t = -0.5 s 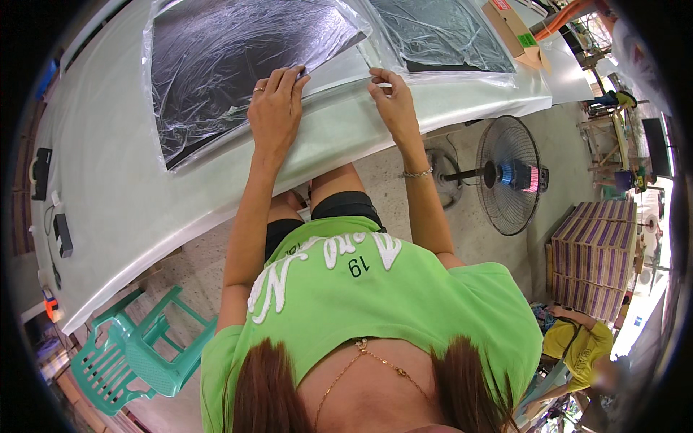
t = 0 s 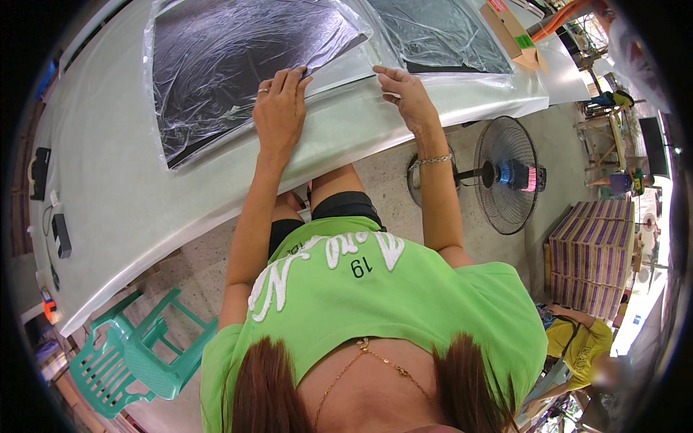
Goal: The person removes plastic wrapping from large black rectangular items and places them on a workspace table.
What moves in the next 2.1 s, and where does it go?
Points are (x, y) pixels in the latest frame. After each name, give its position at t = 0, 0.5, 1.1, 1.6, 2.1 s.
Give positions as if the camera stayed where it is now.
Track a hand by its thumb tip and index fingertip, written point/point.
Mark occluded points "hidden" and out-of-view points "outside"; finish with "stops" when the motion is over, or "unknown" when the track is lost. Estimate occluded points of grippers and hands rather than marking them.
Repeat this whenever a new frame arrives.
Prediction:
large black panel in clear plastic wrap: (249, 63) (252, 57) (246, 64) (261, 55) (298, 23)
left hand: (306, 79)/(302, 69) (306, 81)/(304, 68) (123, 86)/(92, 102) (137, 163)/(128, 154) (231, 141)/(200, 132)
right hand: (377, 76)/(372, 70) (385, 9)/(365, 21) (357, 22)/outside (392, 76)/(392, 52) (431, 85)/(436, 78)

